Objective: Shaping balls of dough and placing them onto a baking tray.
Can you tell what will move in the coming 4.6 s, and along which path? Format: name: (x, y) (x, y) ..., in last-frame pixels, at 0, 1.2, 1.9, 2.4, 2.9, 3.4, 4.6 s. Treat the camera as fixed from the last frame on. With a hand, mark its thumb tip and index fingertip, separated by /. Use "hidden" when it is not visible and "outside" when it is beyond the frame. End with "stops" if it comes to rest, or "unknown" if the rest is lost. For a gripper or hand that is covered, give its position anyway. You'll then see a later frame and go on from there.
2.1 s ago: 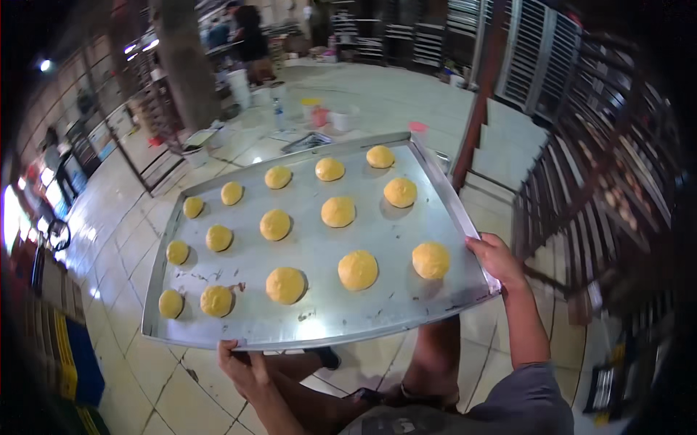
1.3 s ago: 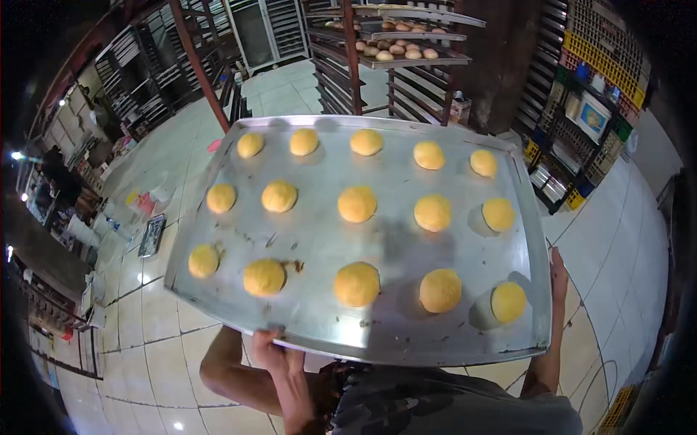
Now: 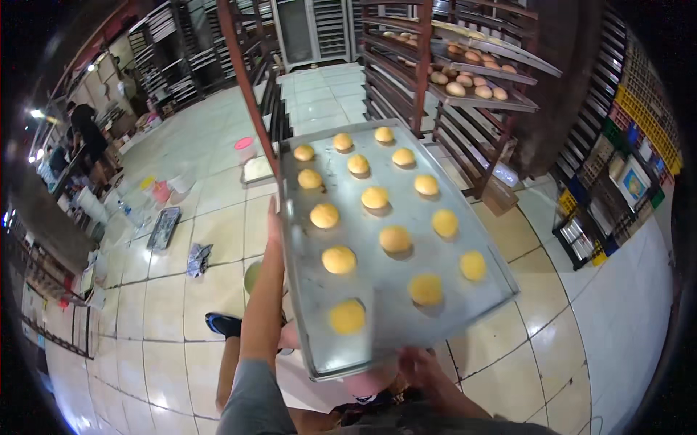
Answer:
metal tray of yellow-topped buns: (379, 217) (398, 94) stops
metal tray of pale dough balls: (477, 90) (497, 111) (507, 128) (544, 160) (568, 238) (392, 257) (218, 357)
round dough ball: hidden hidden (454, 87) (494, 115) (506, 179) (294, 282) (229, 431)
left hand: (278, 199)/(296, 198) outside/(207, 433) (190, 379)/(196, 376) (363, 266)/(369, 267) (495, 227)/(509, 221) (361, 388)/(364, 369) (285, 428)/(275, 425)
right hand: (401, 353)/(398, 347) (474, 107)/(469, 112) (513, 174)/(513, 175) (569, 248)/(571, 240) (562, 413)/(573, 385) (536, 340)/(515, 336) (310, 289)/(300, 287)

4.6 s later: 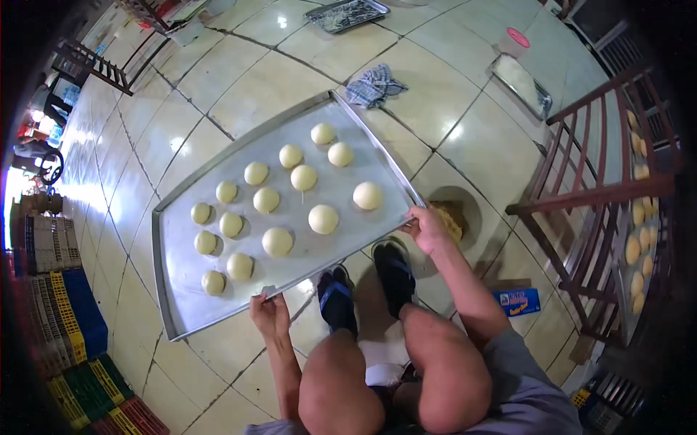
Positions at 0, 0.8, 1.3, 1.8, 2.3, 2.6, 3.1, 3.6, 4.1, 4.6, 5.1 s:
metal tray of pale dough balls: (267, 212) (289, 197) stops
round dough ball: (215, 283) (271, 259) stops
left hand: (263, 298)/(258, 289) (320, 281)/(327, 278) (258, 323)/(269, 318) (258, 332)/(266, 327) (260, 340)/(267, 336) (258, 347)/(265, 344) (253, 348)/(259, 349) (252, 344)/(257, 347) unknown
right hand: (408, 215)/(403, 202) (464, 244)/(467, 238) (428, 252)/(428, 243) (420, 242)/(417, 236) (422, 233)/(422, 229) (429, 237)/(427, 234) (425, 244)/(423, 237) (438, 234)/(440, 228) (425, 247)/(426, 242) (446, 245)/(446, 236) (448, 230)/(443, 217)

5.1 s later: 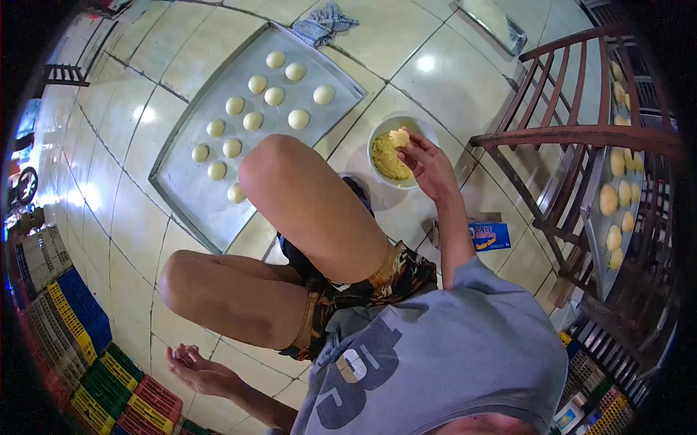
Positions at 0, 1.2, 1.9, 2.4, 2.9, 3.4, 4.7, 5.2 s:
round dough ball: (236, 192) (236, 192) (236, 192) (236, 192) (270, 195) (277, 207) (303, 236) (319, 247)
small lump of yellow paste: (399, 138) hidden hidden (324, 207) (355, 228) (363, 232) (313, 239) (327, 245)
left hand: (178, 356)/(174, 344) (241, 217)/(239, 172) (248, 238)/(247, 189) (250, 248)/(244, 200) (268, 203)/(253, 209) (290, 202)/(273, 204) (332, 236)/(298, 207) (350, 251)/(321, 222)
right hand: (410, 148)/(404, 136) (333, 274)/(299, 254) (338, 253)/(306, 234) (335, 200)/(314, 196) (356, 229)/(348, 221) (364, 239)/(357, 224) (311, 234)/(276, 209) (304, 240)/(279, 221)

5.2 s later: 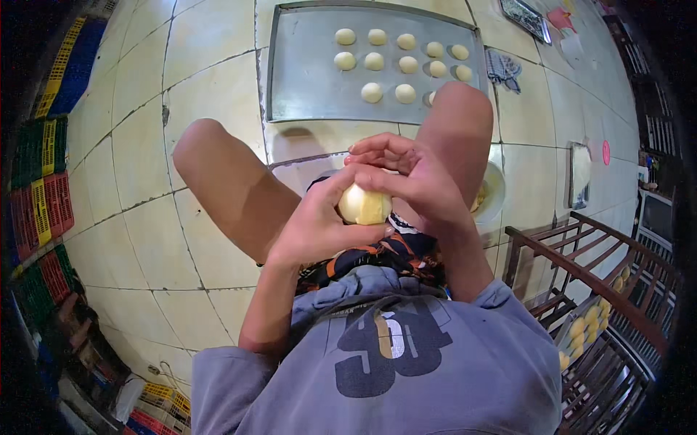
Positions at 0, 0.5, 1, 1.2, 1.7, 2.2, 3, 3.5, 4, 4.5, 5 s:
round dough ball: (365, 203) (362, 203) (354, 201) (352, 197) (356, 196) (345, 189) (328, 189) (338, 187) (340, 193) (341, 181) (342, 196)
small lump of yellow paste: (371, 208) (366, 205) (357, 208) (355, 200) (356, 197) (347, 188) (327, 190) (334, 190) (340, 193) (340, 181) (342, 196)
left hand: (381, 228)/(382, 187) (376, 236)/(380, 184) (327, 161)/(358, 165) (325, 160)/(358, 165) (338, 168)/(360, 170) (331, 174)/(349, 162) (290, 172)/(318, 150) (309, 165)/(330, 154) (322, 173)/(341, 165) (311, 163)/(332, 152) (321, 176)/(340, 167)
right hand: (363, 187)/(355, 154) (360, 175)/(352, 152) (358, 178)/(353, 154) (361, 179)/(356, 154) (365, 180)/(360, 154) (362, 179)/(361, 152) (355, 177)/(356, 152) (369, 177)/(364, 152) (352, 173)/(357, 149) (366, 173)/(373, 149) (347, 179)/(355, 150)

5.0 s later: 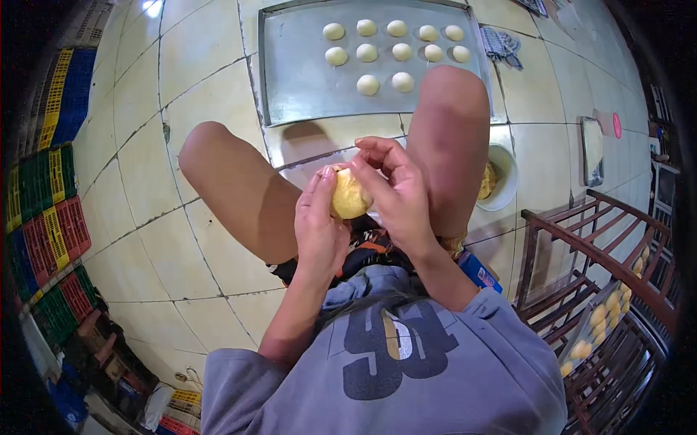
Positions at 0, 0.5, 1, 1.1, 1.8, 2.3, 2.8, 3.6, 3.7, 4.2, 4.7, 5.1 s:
round dough ball: (348, 192) (346, 191) (341, 190) (341, 187) (353, 199) (369, 217) (336, 153) (308, 120) (297, 108) stops
small lump of yellow paste: (348, 192) (346, 191) (339, 190) (340, 187) (353, 199) (369, 217) (336, 153) (308, 120) (297, 108) stops
left hand: (326, 174)/(345, 163) (318, 173)/(339, 162) (309, 174)/(333, 162) (309, 176)/(332, 162) (307, 174)/(346, 166) (316, 167)/(380, 180) (315, 147)/(331, 138) (296, 130)/(289, 124) (287, 123)/(284, 119) (530, 107)/(522, 88) (229, 92)/(283, 73) (256, 129)/(268, 114)
right hand: (352, 174)/(357, 144) (355, 168)/(362, 144) (361, 165)/(369, 140) (353, 175)/(365, 143) (366, 168)/(364, 137) (356, 172)/(340, 154) (361, 158)/(350, 142) (343, 125)/(339, 111) (354, 117)/(355, 103) (533, 118)/(553, 88) (465, 197)/(471, 193) (460, 182)/(462, 174)

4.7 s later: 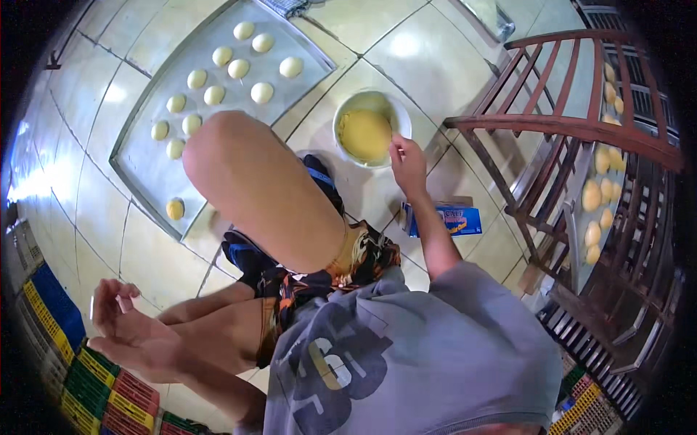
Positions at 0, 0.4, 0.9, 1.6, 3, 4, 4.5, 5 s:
small lump of yellow paste: hidden hidden hidden (291, 264) hidden hidden (257, 287) (320, 261)
left hand: (96, 326)/(108, 266) (122, 334)/(123, 306) (149, 307)/(154, 279) (187, 259)/(237, 196) (257, 203)/(322, 145) (179, 300)/(177, 247) (195, 286)/(207, 224) (209, 225)/(220, 210)
right hand: (390, 150)/(395, 140) (378, 138)/(375, 127) (388, 135)/(384, 126) (322, 259)/(287, 239) (355, 278)/(343, 249) (259, 368)/(221, 348) (274, 321)/(240, 298) (325, 263)/(311, 254)

